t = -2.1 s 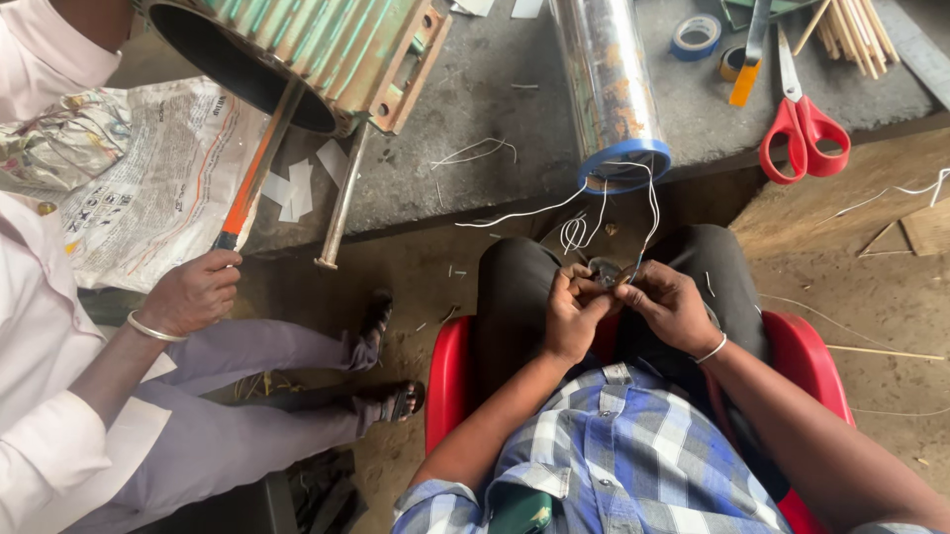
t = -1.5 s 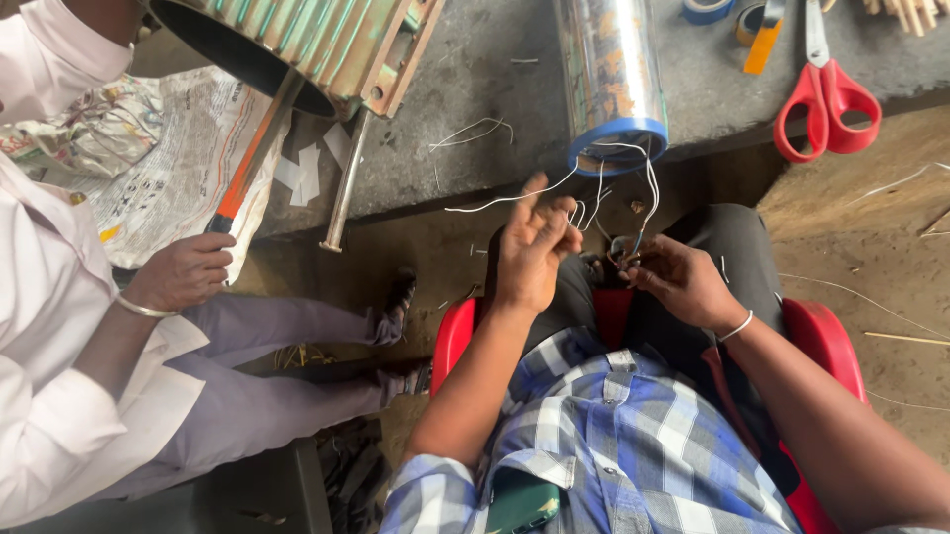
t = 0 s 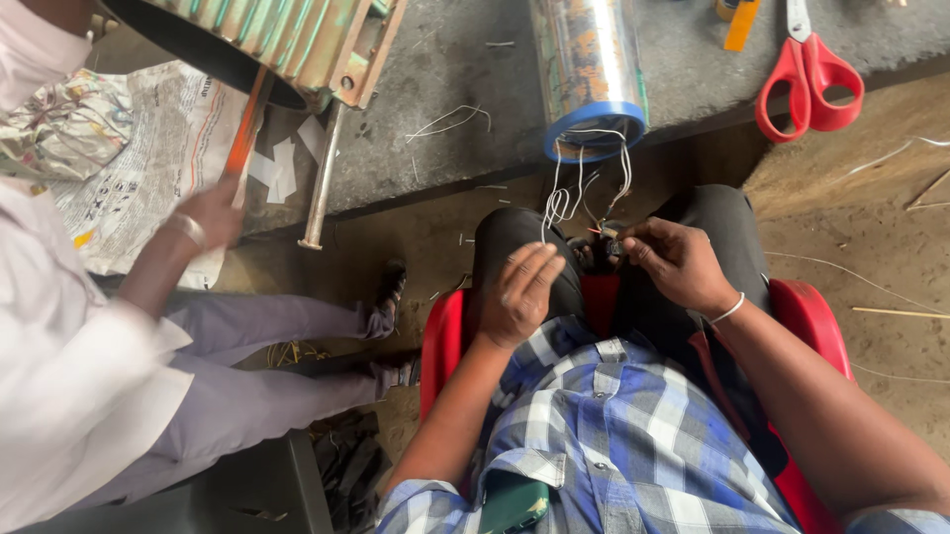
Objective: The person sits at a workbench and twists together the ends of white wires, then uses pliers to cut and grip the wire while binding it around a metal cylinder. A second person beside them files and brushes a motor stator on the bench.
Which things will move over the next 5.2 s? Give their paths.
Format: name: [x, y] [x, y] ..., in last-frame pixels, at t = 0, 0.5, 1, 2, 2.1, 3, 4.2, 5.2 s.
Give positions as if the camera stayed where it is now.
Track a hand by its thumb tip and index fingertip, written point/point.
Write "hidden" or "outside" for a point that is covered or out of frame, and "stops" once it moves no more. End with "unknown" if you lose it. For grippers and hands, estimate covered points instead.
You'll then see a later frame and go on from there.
single white lead wire: [549, 208] [561, 190] [580, 195] [579, 191] [579, 175] [598, 183] [609, 180] [601, 199]
looped white wire bundle: [560, 203] [560, 203] [560, 203] [560, 203] [575, 229] [579, 223] [594, 224] [598, 228]
left hand: [546, 270]/[559, 254] [534, 224]/[533, 212] [559, 233]/[529, 211] [573, 206]/[563, 171] [573, 203]/[565, 170] [605, 199]/[595, 195] [592, 134]/[547, 108] [602, 227]/[602, 218]
right hand: [627, 241]/[619, 238] [602, 252]/[608, 195] [686, 221]/[715, 170] [669, 275]/[678, 212] [630, 233]/[630, 198] [618, 226]/[619, 211] [614, 215]/[613, 213] [604, 236]/[600, 232]

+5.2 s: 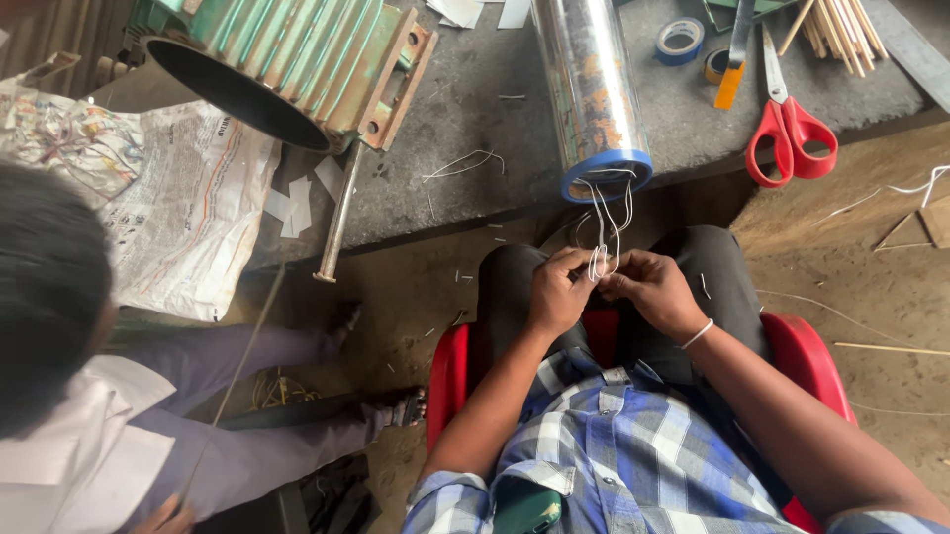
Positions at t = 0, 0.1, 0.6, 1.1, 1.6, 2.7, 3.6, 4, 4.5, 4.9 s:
red-handled scissors: [785, 120] [785, 120] [785, 120] [844, 166] [728, 271] [705, 300] [719, 240] [716, 281] [677, 271] [687, 266]
single white lead wire: [598, 237] [589, 236] [574, 246] [583, 226] [659, 244] [654, 253] [646, 254] [659, 254] [660, 240] [664, 231]
left hand: [601, 264]/[599, 255] [589, 269]/[589, 263] [545, 289]/[549, 276] [583, 249]/[585, 242] [647, 244]/[659, 239] [628, 241]/[649, 242] [636, 233]/[658, 239] [631, 229]/[653, 237] [636, 238]/[655, 226] [645, 231]/[649, 223]
right hand: [602, 272]/[598, 268] [612, 268]/[609, 262] [805, 145]/[839, 127] [828, 139]/[860, 100] [726, 257]/[721, 242] [649, 335]/[653, 308] [652, 260]/[666, 245] [662, 305]/[681, 300] [661, 257]/[670, 258] [672, 244]/[682, 243]

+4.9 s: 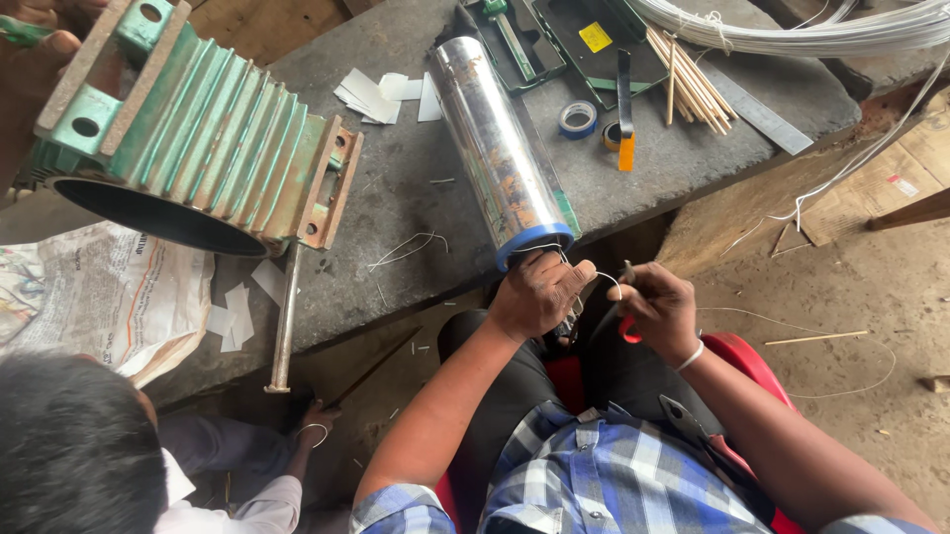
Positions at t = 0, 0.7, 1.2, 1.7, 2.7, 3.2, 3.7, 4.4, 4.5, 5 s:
red-handled scissors: [631, 304] [623, 290] [729, 299] [666, 237] [704, 299] [714, 212] [705, 155] stops
single white lead wire: [603, 274] [591, 272] [606, 280] [600, 275] [616, 274] [548, 268] [533, 282] [579, 250] [558, 280] [543, 289]
left hand: [587, 277]/[589, 271] [577, 276]/[583, 270] [582, 274]/[590, 276] [586, 272]/[597, 274] [589, 270]/[594, 271] [573, 313]/[582, 299] [532, 336]/[525, 320] [534, 324]/[524, 302] [562, 336]/[550, 310] [556, 348]/[553, 340]
right hand: [612, 283]/[620, 281] [588, 279]/[604, 283] [677, 311]/[685, 301] [610, 292]/[622, 273] [657, 298]/[668, 278] [702, 139]/[711, 109] [697, 175]/[688, 167] [581, 300]/[572, 289] [582, 316]/[570, 302] [579, 323]/[570, 322]

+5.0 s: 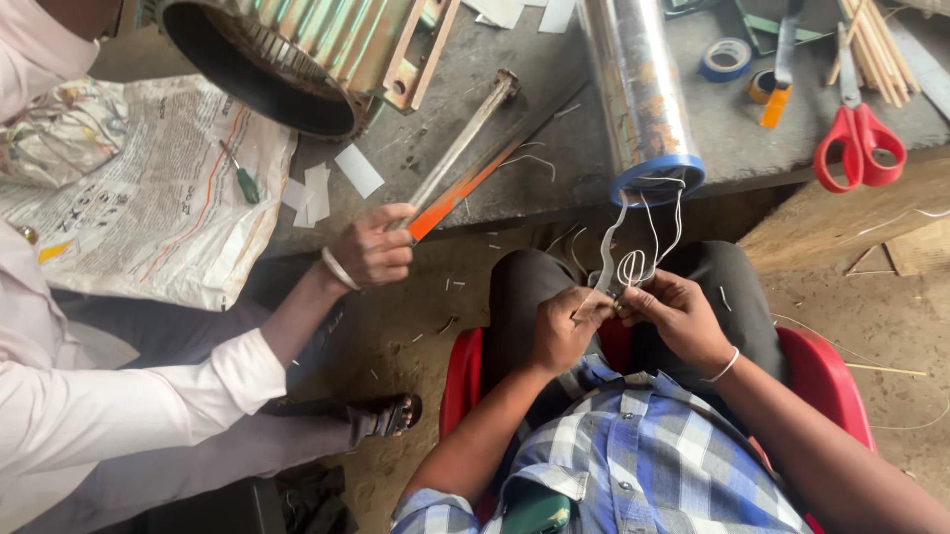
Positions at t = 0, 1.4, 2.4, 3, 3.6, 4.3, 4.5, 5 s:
single white lead wire: [607, 249] [634, 215] [693, 195] [677, 206] [685, 242] [691, 209] [672, 217] [671, 198]
looped white wire bundle: [632, 268] [666, 243] [710, 228] [658, 247] [661, 260] [662, 256] [662, 254] [645, 261]
left hand: [608, 309]/[607, 300] [671, 336]/[673, 331] [664, 249]/[670, 232] [676, 271]/[680, 255] [664, 296]/[666, 259] [686, 282]/[688, 268] [657, 285]/[658, 269] [650, 280]/[656, 258]
right hand: [635, 292]/[625, 289] [636, 261]/[626, 249] [737, 172]/[724, 177] [661, 275]/[666, 256] [718, 274]/[710, 271] [682, 272]/[685, 258] [672, 297]/[685, 253] [690, 230]/[683, 223]

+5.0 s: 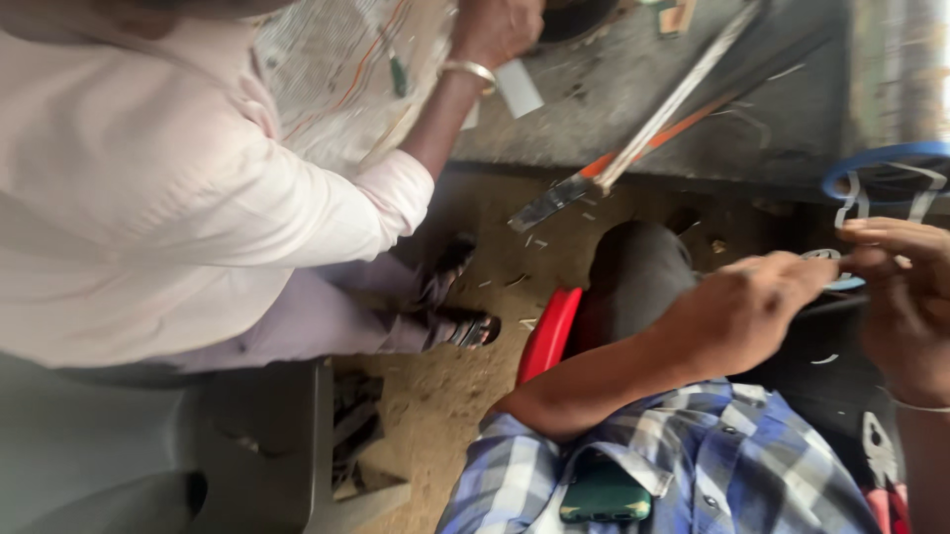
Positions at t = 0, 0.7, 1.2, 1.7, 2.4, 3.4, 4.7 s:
single white lead wire: [849, 211] [869, 223] [862, 229] [850, 227] [841, 224] [807, 219] [805, 224]
looped white wire bundle: [827, 267] hidden hidden [847, 260] [828, 271] [785, 270] [786, 276]
left hand: [803, 292]/[821, 270] [862, 300]/[875, 291] [839, 290]/[853, 284] [832, 273]/[842, 270] [818, 266]/[823, 258] [776, 246]/[781, 242] [788, 251]/[782, 248]
right hand: [871, 251]/[865, 241] [884, 253]/[874, 258] [895, 266]/[886, 268] [868, 271]/[867, 265] [847, 267]/[845, 254] [795, 264]/[785, 250] [806, 262]/[819, 230]

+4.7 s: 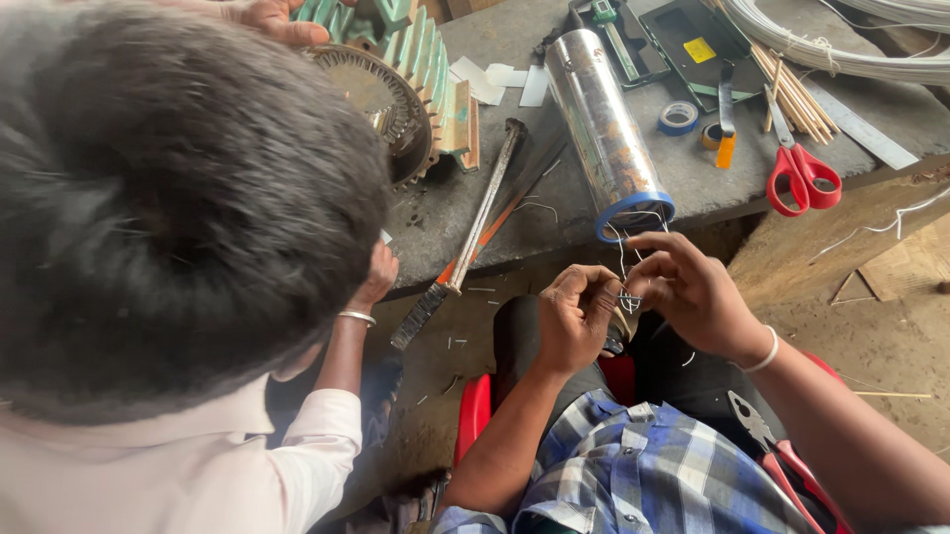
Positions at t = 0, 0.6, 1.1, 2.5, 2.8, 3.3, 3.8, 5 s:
single white lead wire: [620, 258] [626, 248] [624, 247] [627, 253] stops

